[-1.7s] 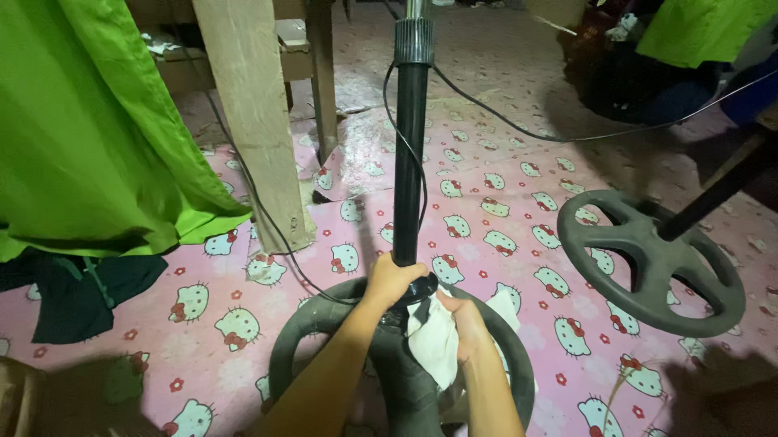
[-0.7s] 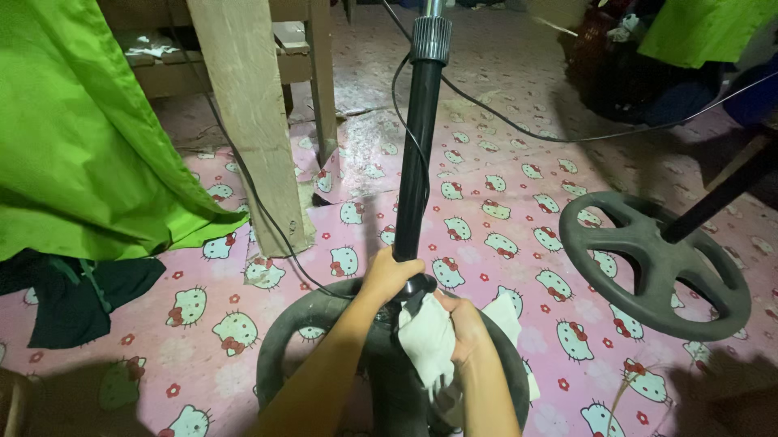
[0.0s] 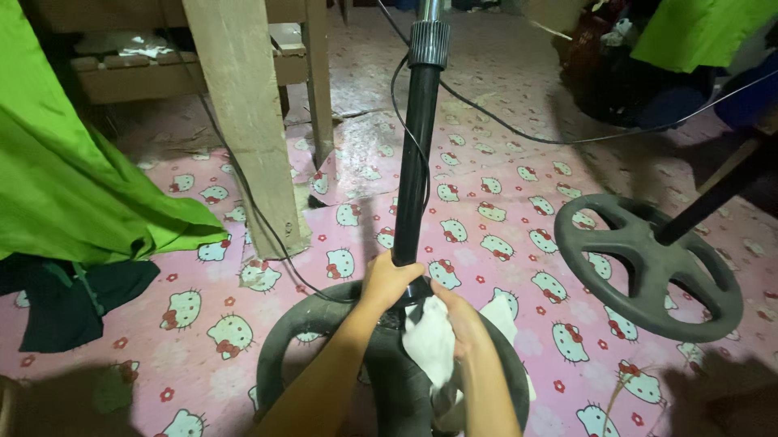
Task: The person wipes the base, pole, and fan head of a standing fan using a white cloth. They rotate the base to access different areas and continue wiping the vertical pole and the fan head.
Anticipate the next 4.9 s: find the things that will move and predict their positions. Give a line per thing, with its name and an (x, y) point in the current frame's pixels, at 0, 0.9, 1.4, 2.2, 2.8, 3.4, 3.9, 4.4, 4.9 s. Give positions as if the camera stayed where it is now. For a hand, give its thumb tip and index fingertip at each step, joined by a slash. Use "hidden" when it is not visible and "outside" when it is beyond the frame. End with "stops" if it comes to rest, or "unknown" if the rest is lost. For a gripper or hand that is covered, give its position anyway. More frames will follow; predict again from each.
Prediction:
right hand: (435, 279)/(423, 293) (424, 290)/(432, 300) (451, 274)/(433, 279) (443, 282)/(421, 286) (431, 286)/(407, 299) (427, 297)/(418, 304) (437, 297)/(424, 296) (427, 298)/(419, 305) (431, 288)/(421, 303)

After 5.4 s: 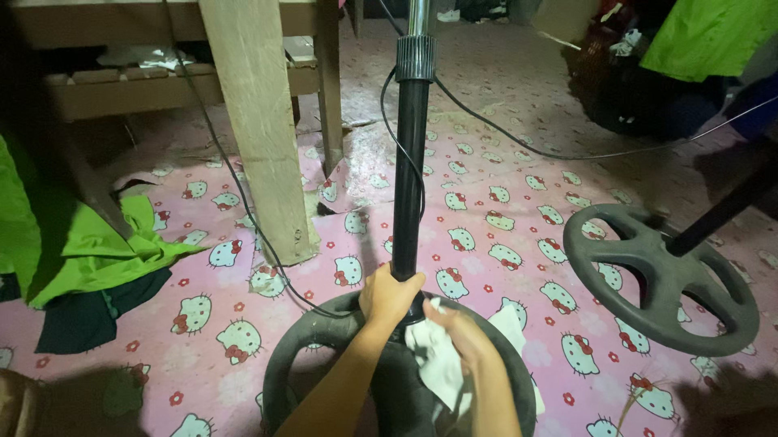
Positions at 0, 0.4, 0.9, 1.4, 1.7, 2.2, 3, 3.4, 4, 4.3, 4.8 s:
white cloth: (438, 358) (425, 343) (420, 343) (432, 348) (429, 352) (437, 356) (514, 346) (466, 351) (450, 389) (474, 398) (463, 405)
right hand: (427, 306)/(420, 320) (443, 289)/(431, 293) (436, 294)/(419, 292) (449, 300)/(434, 294) (439, 297)/(423, 295) (432, 296)/(434, 309) (512, 293)/(507, 301) (445, 289)/(456, 294) (434, 341)/(437, 333) (440, 309)/(444, 303) (428, 324)/(436, 311)

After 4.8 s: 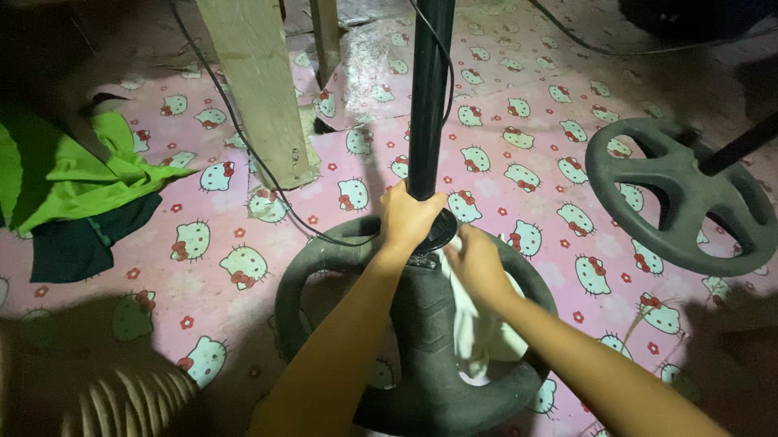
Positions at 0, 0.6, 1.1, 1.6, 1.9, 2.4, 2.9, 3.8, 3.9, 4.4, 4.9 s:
white cloth: (478, 325) (493, 301) (477, 313) (462, 291) (483, 325) (475, 323) (473, 325) (475, 324) (468, 309) (485, 300) (499, 307)
right hand: (445, 246)/(453, 233) (407, 291)/(398, 269) (451, 294)/(422, 266) (474, 283)/(457, 259) (444, 244)/(445, 236) (438, 251)/(447, 240) (438, 253)/(447, 244) (439, 243)/(448, 235) (446, 271)/(446, 256) (386, 299)/(374, 277) (414, 297)/(402, 264)

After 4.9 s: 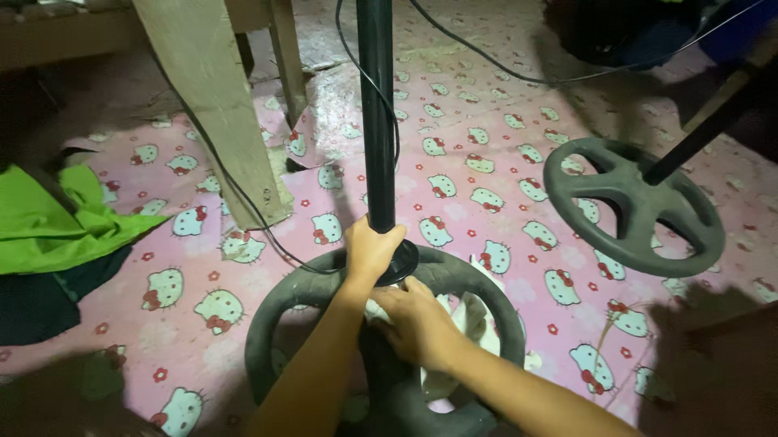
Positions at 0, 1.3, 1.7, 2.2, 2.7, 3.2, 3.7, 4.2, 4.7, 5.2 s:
white cloth: (462, 328) (453, 333) (453, 330) (450, 332) (455, 338) (440, 342) (454, 334) stops
black standing fan: (381, 195) (377, 195) (380, 194) (382, 194) (386, 193) (390, 193) stops
left hand: (400, 224)/(388, 225) (396, 226)/(386, 228) (399, 225)/(388, 225) (399, 224)/(388, 225) (405, 224)/(393, 222) (408, 221)/(395, 219) (415, 228)/(404, 228) (416, 252)/(411, 247) (398, 310)/(400, 272) (397, 302)/(381, 249)
right hand: (382, 327)/(368, 296) (405, 267)/(392, 254) (407, 276)/(398, 267) (400, 272)/(398, 267) (411, 272)/(417, 269) (427, 300)/(446, 306) (415, 297)/(431, 308) (414, 298)/(447, 305) (410, 299)/(434, 299) (410, 298)/(445, 301)

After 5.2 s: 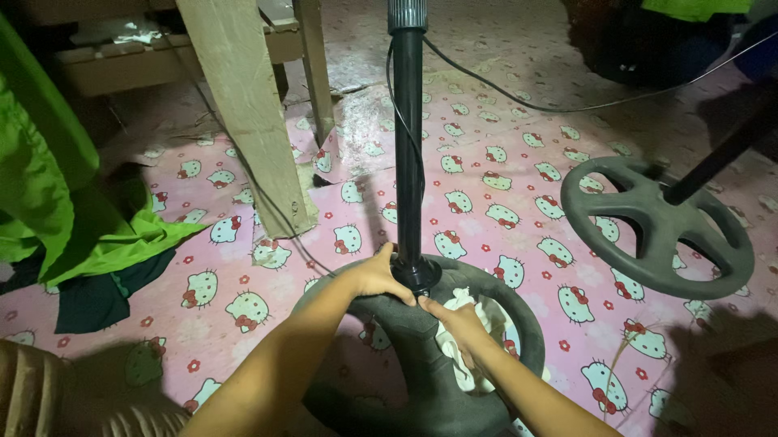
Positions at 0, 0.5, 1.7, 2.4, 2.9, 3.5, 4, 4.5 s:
white cloth: (467, 337) (473, 340) (450, 316) (447, 312) (465, 328) (454, 324) (455, 313) (452, 316)
left hand: (409, 302)/(397, 254) (401, 210)/(379, 186) (422, 185)/(393, 178) stops
right hand: (422, 300)/(458, 307) (426, 302)/(457, 304) (374, 285)/(381, 281) (372, 293)/(374, 287) (394, 323)/(392, 308) (368, 310)/(369, 304) (364, 290)/(369, 291) (369, 300)/(369, 298)

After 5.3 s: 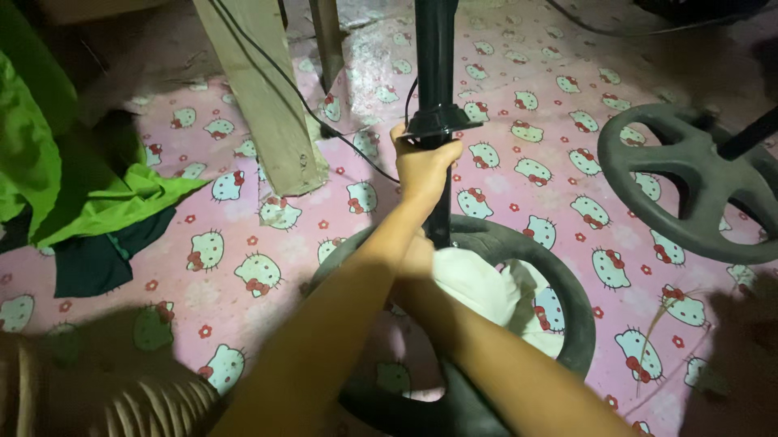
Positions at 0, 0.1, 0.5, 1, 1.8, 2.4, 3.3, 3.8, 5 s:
white cloth: (484, 291) (485, 292) (517, 303) (508, 302) (507, 315) (507, 324) (661, 152) (492, 308) (504, 294)
right hand: (399, 277)/(399, 274) (399, 269)/(400, 265) (485, 250)/(483, 244) (426, 239)/(420, 236) (455, 245)/(459, 241) (423, 285)/(394, 265) (675, 49)/(677, 43) (450, 239)/(448, 229) (519, 250)/(515, 243)

